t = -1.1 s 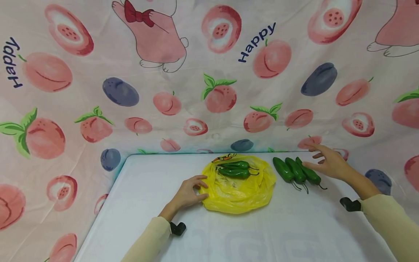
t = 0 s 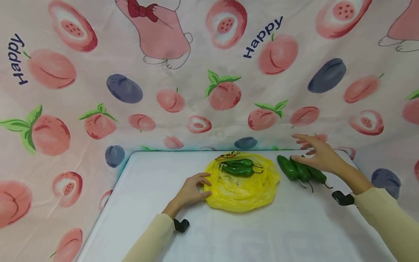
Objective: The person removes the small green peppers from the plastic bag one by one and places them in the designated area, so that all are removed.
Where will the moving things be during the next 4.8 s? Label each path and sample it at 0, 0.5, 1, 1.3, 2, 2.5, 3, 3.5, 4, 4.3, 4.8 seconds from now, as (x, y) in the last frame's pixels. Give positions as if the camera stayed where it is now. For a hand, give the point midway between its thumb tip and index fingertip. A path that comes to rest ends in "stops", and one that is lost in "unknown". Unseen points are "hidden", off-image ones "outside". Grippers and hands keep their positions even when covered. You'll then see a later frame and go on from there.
right hand: (292, 147) (280, 147) (268, 149) (262, 152) (247, 160) (240, 166) (239, 169) (239, 173) stops

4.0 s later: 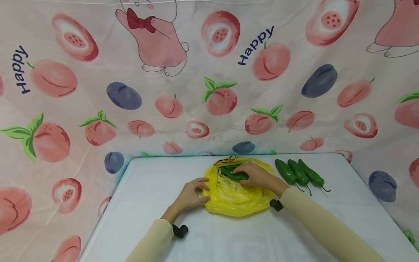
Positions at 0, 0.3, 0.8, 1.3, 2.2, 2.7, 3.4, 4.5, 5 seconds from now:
small green pepper: (234, 175) (234, 175) (234, 174) (235, 174) (239, 174) (253, 179) (273, 187) (294, 201) (299, 203)
right hand: (237, 178) (237, 178) (237, 178) (237, 177) (243, 177) (256, 182) (276, 190) (296, 201) (300, 203)

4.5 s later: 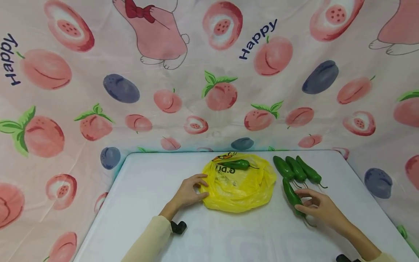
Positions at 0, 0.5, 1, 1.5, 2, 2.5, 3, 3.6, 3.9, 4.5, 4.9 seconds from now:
small green pepper: (293, 198) (297, 200) (297, 200) (295, 200) (288, 202) (288, 202) (292, 201) (296, 201) (296, 201) (297, 206) (297, 206)
right hand: (294, 198) (298, 199) (297, 198) (297, 198) (297, 199) (290, 199) (292, 200) (297, 199) (297, 199) (298, 193) (294, 188)

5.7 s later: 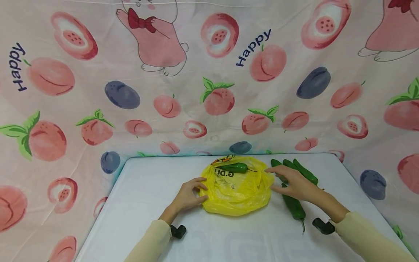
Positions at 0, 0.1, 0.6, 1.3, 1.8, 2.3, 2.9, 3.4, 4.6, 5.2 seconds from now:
small green pepper: (235, 167) (235, 167) (235, 167) (235, 169) (234, 168) (232, 171) (232, 171) (233, 172) (246, 171) (272, 176)
right hand: (269, 180) (265, 179) (248, 175) (238, 170) (235, 169) (232, 171) (233, 172) (235, 174) (249, 174) (276, 181)

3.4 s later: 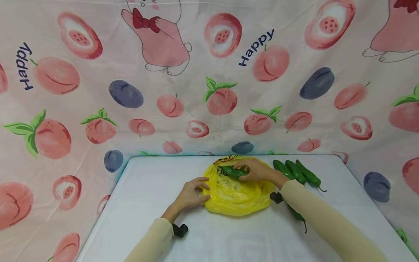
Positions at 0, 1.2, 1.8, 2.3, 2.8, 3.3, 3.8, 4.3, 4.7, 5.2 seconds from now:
small green pepper: (235, 172) (247, 171) (274, 177) (297, 188) (309, 197) stops
right hand: (237, 174) (251, 174) (278, 181) (299, 190) (311, 200) stops

